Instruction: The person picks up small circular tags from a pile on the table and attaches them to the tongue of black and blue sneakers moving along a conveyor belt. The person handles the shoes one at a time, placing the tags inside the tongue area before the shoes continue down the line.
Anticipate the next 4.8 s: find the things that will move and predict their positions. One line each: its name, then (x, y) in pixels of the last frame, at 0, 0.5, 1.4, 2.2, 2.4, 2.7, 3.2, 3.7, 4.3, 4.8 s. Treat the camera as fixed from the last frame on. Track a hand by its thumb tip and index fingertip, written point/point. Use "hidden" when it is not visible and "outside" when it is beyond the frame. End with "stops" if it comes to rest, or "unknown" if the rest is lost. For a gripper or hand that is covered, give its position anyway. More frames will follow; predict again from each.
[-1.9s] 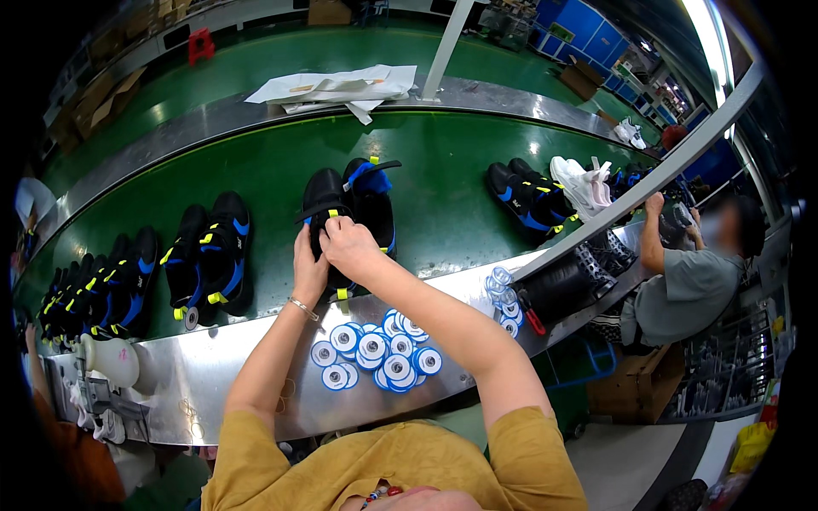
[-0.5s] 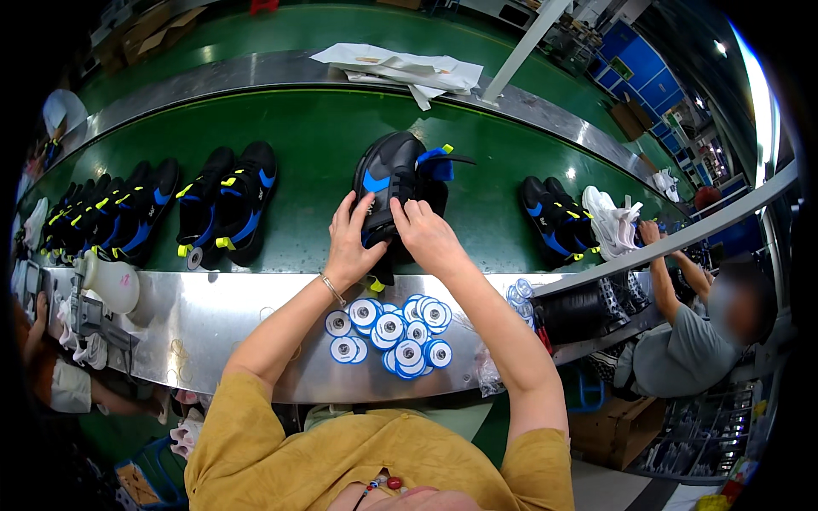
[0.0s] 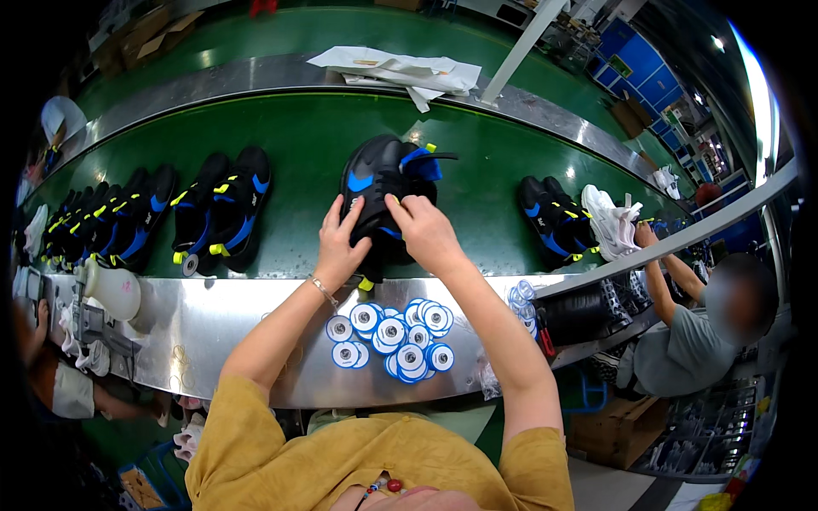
black and blue sneaker: (373, 192) (297, 206) stops
black and blue sneaker: (419, 179) (412, 207) (414, 214) (412, 216) (416, 210) (412, 212) (407, 216) (398, 215) (391, 217) (380, 210)
left hand: (365, 238)/(361, 199) (332, 197)/(326, 177) (405, 201)/(401, 189) (395, 188)/(398, 198) (397, 188)/(398, 192) (392, 193)/(394, 191) (393, 204)/(392, 190) (379, 216)/(380, 195) (381, 203)/(392, 197) (349, 214)/(362, 202)
right hand: (407, 221)/(398, 195) (405, 236)/(411, 225) (413, 192)/(427, 165) (425, 216)/(411, 210) (408, 222)/(406, 212) (407, 227)/(409, 210) (418, 217)/(412, 209) (400, 213)/(401, 200) (428, 215)/(434, 208) (414, 204)/(411, 201)

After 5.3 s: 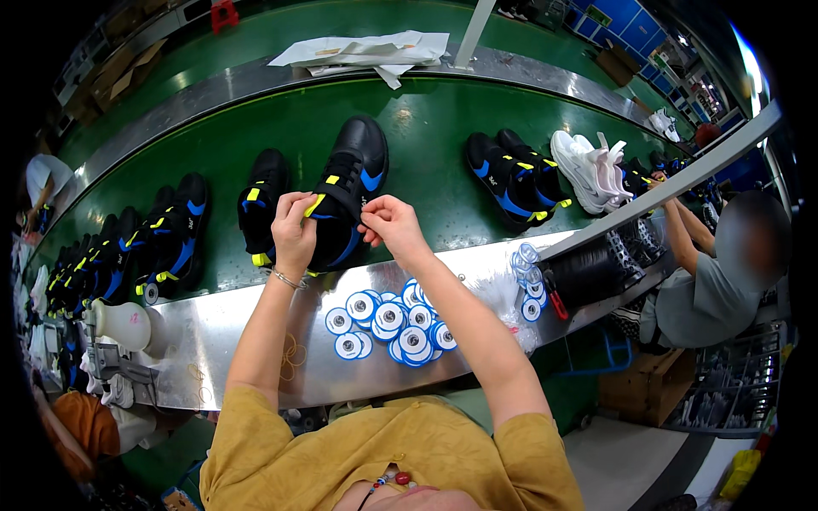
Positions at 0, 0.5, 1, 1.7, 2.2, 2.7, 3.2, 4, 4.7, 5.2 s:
round blue and white tag: hidden hidden hidden hidden hidden hidden (459, 289) (485, 284) (494, 277) (502, 284)
thin clear plastic tag fastener: hidden hidden hidden (508, 267) (534, 233) (537, 277) (518, 276) (513, 276) (506, 269) (508, 268)
left hand: (307, 213)/(315, 197) (306, 207)/(312, 192) (315, 172)/(317, 160) (507, 327)/(516, 305) (511, 333)/(518, 307) (441, 289)/(446, 284) (468, 329)/(467, 313) (485, 278)/(479, 281) (495, 274)/(492, 273) (502, 266)/(502, 272)
right hand: (365, 213)/(364, 211) (363, 225)/(364, 229) (513, 257)/(512, 258) (507, 264)/(506, 265) (548, 226)/(543, 226) (543, 276)/(538, 276) (521, 278)/(517, 277) (518, 283)/(513, 271) (510, 277)/(507, 264) (512, 276)/(509, 262)

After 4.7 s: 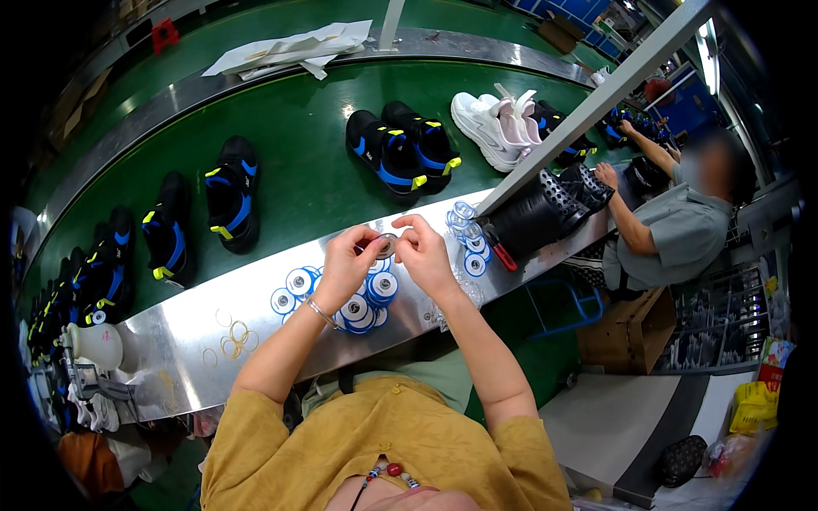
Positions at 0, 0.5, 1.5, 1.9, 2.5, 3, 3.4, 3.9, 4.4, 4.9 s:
round blue and white tag: (383, 245) (389, 250) (430, 192) (414, 187) (418, 195) hidden hidden hidden (406, 196) (400, 198)
thin clear plastic tag fastener: (395, 235) (393, 233) (416, 187) (412, 171) (421, 174) (420, 177) (415, 174) (413, 170) (404, 181) (399, 184)
left hand: (383, 241)/(381, 242) (386, 233)/(388, 238) (408, 184)/(409, 186) (398, 168)/(398, 172) (423, 179)/(422, 184) (422, 181)/(421, 186) (406, 175)/(412, 171) (404, 183)/(411, 161) (401, 185)/(405, 159) (398, 183)/(395, 164)
right hand: (401, 242)/(396, 230) (398, 241)/(393, 227) (431, 185)/(429, 184) (433, 175)/(431, 169) (428, 172)/(425, 170) (423, 176)/(419, 175) (423, 171)/(423, 172) (417, 171)/(418, 173) (408, 181)/(408, 183) (403, 185)/(405, 184)

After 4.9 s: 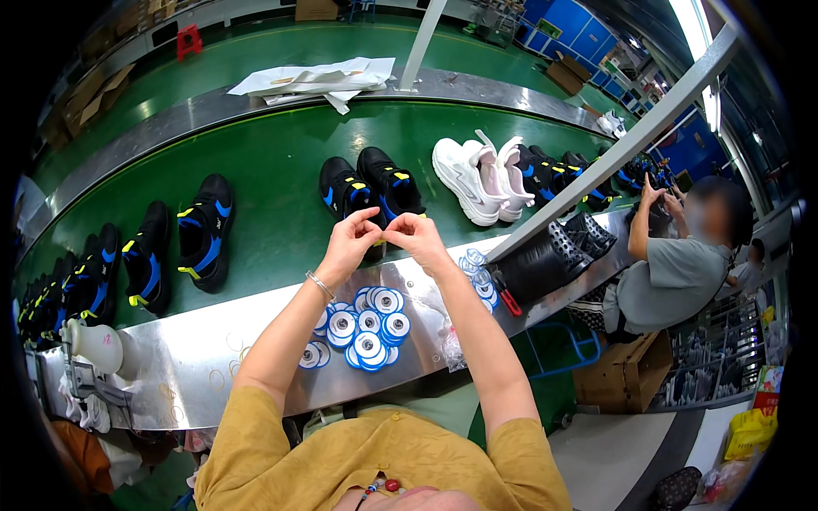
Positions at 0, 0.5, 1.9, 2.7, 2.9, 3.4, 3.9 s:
round blue and white tag: hidden hidden (412, 320) (425, 317) (427, 312) (431, 291) (442, 287)
thin clear plastic tag fastener: hidden hidden (455, 266) (483, 258) (479, 262) (454, 284) (453, 278)
left hand: (380, 232)/(379, 211) (375, 232)/(375, 213) (471, 331)/(475, 312) (427, 321)/(425, 305) (433, 314)/(429, 300) (440, 291)/(437, 283) (447, 285)/(439, 281)
right hand: (385, 234)/(388, 233) (379, 237)/(383, 235) (457, 259)/(458, 260) (486, 256)/(485, 258) (480, 261)/(479, 262) (458, 284)/(458, 285) (456, 280)/(458, 281)

